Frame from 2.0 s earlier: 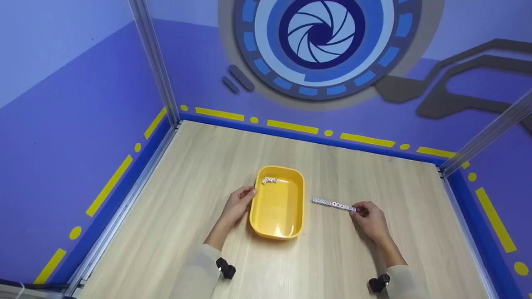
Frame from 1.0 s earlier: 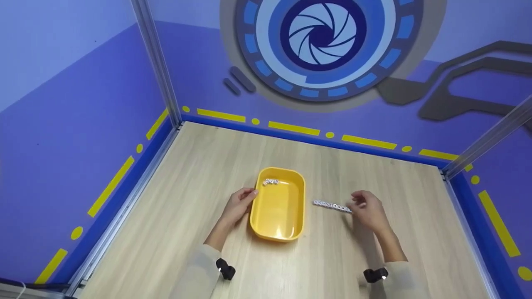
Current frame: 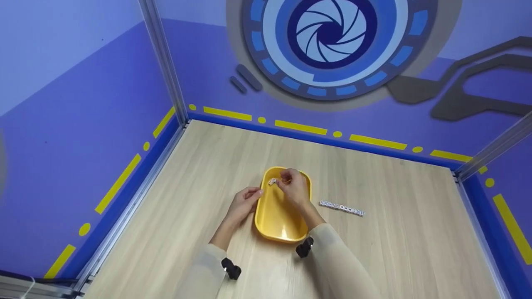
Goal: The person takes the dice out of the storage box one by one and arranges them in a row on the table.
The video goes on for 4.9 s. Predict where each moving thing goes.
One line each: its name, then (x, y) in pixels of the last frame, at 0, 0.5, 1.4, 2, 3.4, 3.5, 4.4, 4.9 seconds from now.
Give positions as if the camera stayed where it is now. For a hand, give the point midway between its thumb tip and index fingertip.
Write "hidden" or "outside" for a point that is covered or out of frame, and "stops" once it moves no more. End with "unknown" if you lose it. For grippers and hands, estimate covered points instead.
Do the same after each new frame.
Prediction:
small white die: (282, 182) (282, 182) (280, 185) (276, 185) (370, 211) (370, 213) stops
right hand: (282, 179) (284, 183) (283, 189) (279, 188) (371, 215) (371, 217) (367, 217) (361, 206)

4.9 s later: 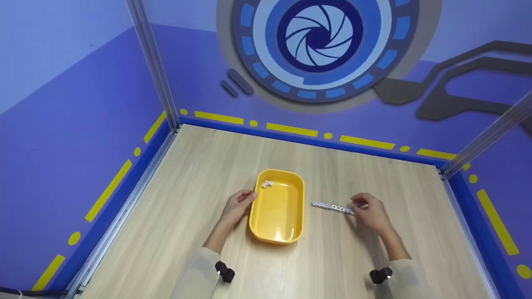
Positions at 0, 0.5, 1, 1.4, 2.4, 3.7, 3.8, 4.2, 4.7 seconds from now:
small white die: (270, 183) (270, 183) (270, 183) (270, 183) (272, 188) (350, 199) (358, 203) (365, 214) (362, 213)
right hand: (353, 205) (296, 189) (276, 181) (275, 183) (276, 192) (351, 202) (359, 206) (368, 217) (364, 217)

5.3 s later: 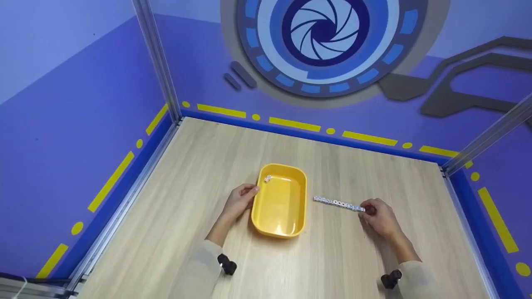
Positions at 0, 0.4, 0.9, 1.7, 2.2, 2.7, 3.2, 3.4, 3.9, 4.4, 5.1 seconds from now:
right hand: (363, 212) (359, 212) (359, 209) (300, 182) (277, 175) (273, 180) (271, 182) (271, 183) (273, 187) (272, 187) (280, 177)

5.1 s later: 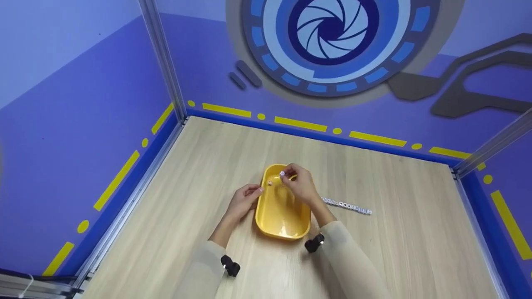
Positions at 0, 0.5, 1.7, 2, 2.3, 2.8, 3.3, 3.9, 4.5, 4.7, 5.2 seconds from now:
small white die: (282, 174) (331, 180) (375, 213) stops
right hand: (285, 178) (333, 184) (378, 217) (377, 218) (376, 218) (378, 208) (331, 190) (290, 182) (275, 186) (275, 187) (274, 190)

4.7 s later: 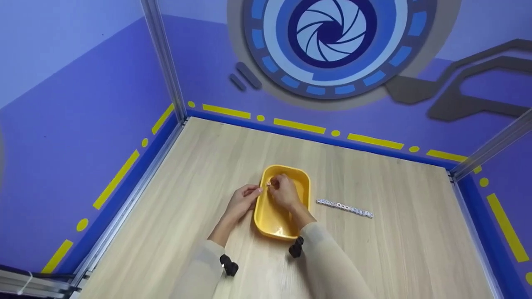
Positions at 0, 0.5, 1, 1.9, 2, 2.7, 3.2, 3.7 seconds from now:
small white die: (269, 184) (268, 187) (268, 188) (319, 188) (331, 190) (380, 213) (377, 217) (375, 216)
right hand: (273, 188) (272, 191) (271, 191) (321, 193) (333, 194) (382, 217) (379, 221) (377, 220)

